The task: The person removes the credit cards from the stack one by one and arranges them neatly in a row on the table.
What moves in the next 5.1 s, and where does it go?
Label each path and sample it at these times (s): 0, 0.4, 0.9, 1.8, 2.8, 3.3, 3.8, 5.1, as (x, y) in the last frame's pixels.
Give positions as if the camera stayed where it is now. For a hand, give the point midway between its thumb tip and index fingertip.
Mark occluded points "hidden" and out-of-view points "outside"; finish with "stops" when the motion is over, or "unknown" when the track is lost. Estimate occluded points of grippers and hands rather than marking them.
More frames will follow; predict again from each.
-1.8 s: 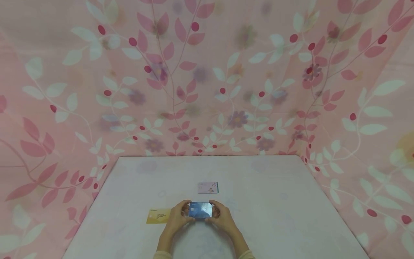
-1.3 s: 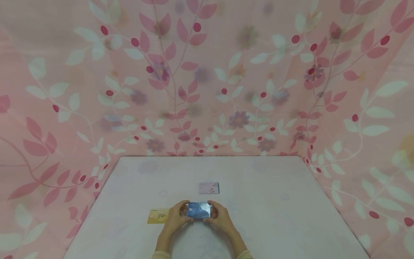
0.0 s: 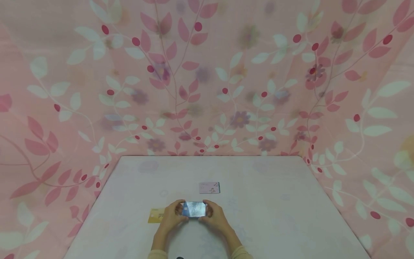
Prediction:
dark blue credit card: (195, 209) (192, 209) (189, 210) (188, 212) stops
left hand: (185, 212) (182, 212) (180, 213) (178, 214) (175, 218) stops
right hand: (199, 211) (197, 211) (195, 211) (193, 214) stops

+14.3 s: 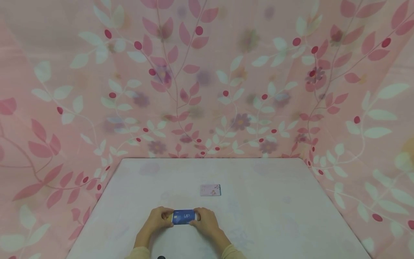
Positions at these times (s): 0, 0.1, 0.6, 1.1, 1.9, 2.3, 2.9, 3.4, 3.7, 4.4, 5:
left hand: (170, 220) (171, 221) (171, 221) (172, 221) (172, 220) (172, 218) (187, 197) (193, 192) (197, 189) (202, 188) (200, 192)
right hand: (190, 219) (190, 219) (190, 219) (190, 219) (191, 217) (195, 212) (209, 195) (214, 189) (216, 187) (216, 188) (215, 192)

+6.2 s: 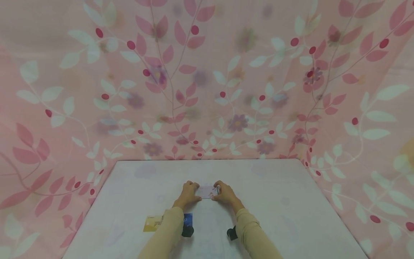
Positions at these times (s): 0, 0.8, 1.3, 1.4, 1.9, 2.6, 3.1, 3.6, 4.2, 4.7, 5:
pale pink credit card: (207, 192) (207, 192) (207, 192) (207, 191) (207, 193) (207, 196) (207, 198) (207, 204) (206, 209) (204, 214) (204, 217)
left hand: (199, 194) (199, 194) (199, 194) (199, 194) (197, 196) (196, 199) (195, 200) (195, 206) (195, 212) (193, 217) (192, 220)
right hand: (212, 193) (213, 194) (213, 194) (213, 194) (212, 195) (213, 198) (214, 199) (214, 205) (214, 211) (212, 216) (211, 218)

